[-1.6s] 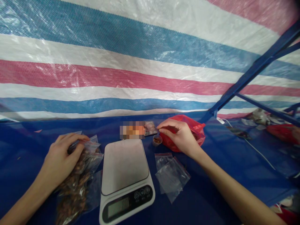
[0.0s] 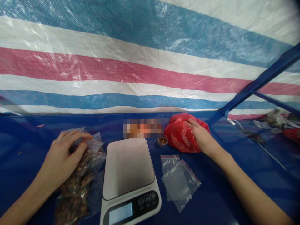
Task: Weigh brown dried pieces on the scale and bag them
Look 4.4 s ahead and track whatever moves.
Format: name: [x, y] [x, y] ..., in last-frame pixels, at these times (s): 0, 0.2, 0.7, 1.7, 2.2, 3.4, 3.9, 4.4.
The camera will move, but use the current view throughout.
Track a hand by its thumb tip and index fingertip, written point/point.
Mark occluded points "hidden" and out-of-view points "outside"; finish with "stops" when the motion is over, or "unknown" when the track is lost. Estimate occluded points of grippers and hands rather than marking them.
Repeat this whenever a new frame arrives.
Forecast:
right hand: [188, 129]/[178, 122] [192, 130]/[181, 124] [197, 121]/[192, 121] [175, 137]/[164, 140] [199, 130]/[190, 135] [187, 130]/[177, 126] [186, 129]/[177, 125] [190, 125]/[182, 125]

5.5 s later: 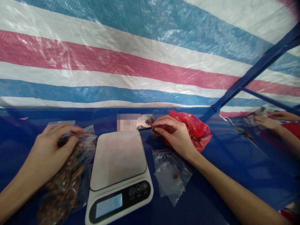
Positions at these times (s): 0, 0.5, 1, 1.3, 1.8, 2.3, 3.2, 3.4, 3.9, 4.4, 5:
single brown dried piece: [176, 176] [176, 176] [176, 176] [173, 175] [159, 128] hidden hidden hidden hidden hidden hidden
right hand: [156, 128]/[153, 126] [172, 120]/[164, 118] [177, 167]/[170, 164] [175, 175]/[176, 178] [162, 129]/[161, 127] [162, 135]/[160, 137] [153, 139]/[151, 142] [161, 132]/[155, 133] [156, 136]/[156, 125] [161, 177]/[157, 181] outside/[151, 212]

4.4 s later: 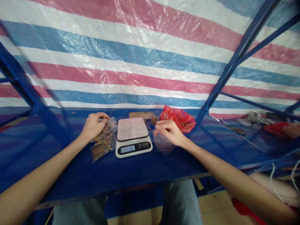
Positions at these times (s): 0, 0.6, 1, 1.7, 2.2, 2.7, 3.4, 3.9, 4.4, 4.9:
small clear plastic cup: [154, 121] [154, 121] [154, 121] [154, 121] [155, 121] [154, 120] [137, 122] [136, 125] stops
pile of filled zip bags: [103, 140] [103, 140] [103, 140] [103, 140] [102, 137] [100, 138] [92, 132] [93, 136] stops
left hand: [107, 120]/[110, 121] [107, 120]/[111, 121] [107, 120]/[111, 121] [109, 117]/[109, 119] [103, 143]/[115, 124] [110, 148]/[118, 124] [101, 136]/[109, 124] [108, 119]/[110, 118] [103, 116]/[107, 116] [103, 116]/[107, 116]
right hand: [155, 128]/[154, 138] [150, 149]/[151, 153] [159, 120]/[155, 120] [158, 115]/[154, 111] [154, 122]/[153, 112] [152, 123]/[151, 111] [136, 124]/[134, 108] [157, 118]/[155, 118] [157, 122]/[155, 124] [156, 123]/[154, 124]

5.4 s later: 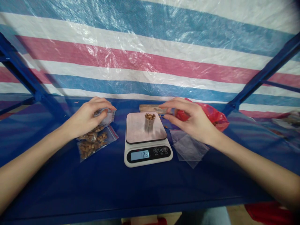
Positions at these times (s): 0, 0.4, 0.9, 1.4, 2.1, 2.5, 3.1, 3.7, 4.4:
left hand: [110, 111]/[117, 112] [109, 112]/[116, 113] [111, 112]/[117, 113] [111, 112]/[117, 113] [112, 113]/[118, 114] [116, 124]/[128, 105] [115, 122]/[126, 102] [113, 119]/[123, 109] [115, 119]/[125, 110]
right hand: [166, 116]/[158, 110] [150, 120]/[144, 123] [150, 117]/[146, 124] unknown

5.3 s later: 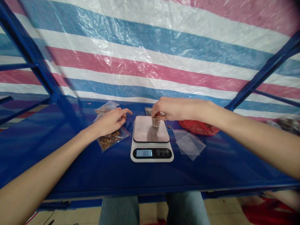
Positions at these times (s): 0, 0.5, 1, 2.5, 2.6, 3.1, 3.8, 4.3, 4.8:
small clear plastic cup: [156, 122] [156, 122] [156, 122] [156, 122] [156, 122] [156, 122] [172, 118] [207, 116] [210, 110]
pinch of brown dried pieces: hidden hidden [161, 113] [180, 116] hidden hidden hidden hidden hidden

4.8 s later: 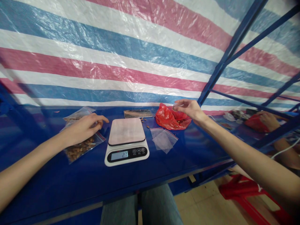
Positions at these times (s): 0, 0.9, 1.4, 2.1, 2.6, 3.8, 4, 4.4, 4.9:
small clear plastic cup: [179, 108] [153, 122] [151, 121] stops
pinch of brown dried pieces: hidden hidden hidden hidden hidden [174, 118] [175, 114] [153, 115] [151, 118]
right hand: [171, 108]/[175, 105] [152, 125]/[152, 116] [158, 147]/[144, 149] [169, 124]/[160, 127] [166, 121]/[164, 121] [173, 121]/[173, 121] [174, 115]/[172, 114] [155, 116]/[153, 115] [152, 116]/[147, 118]

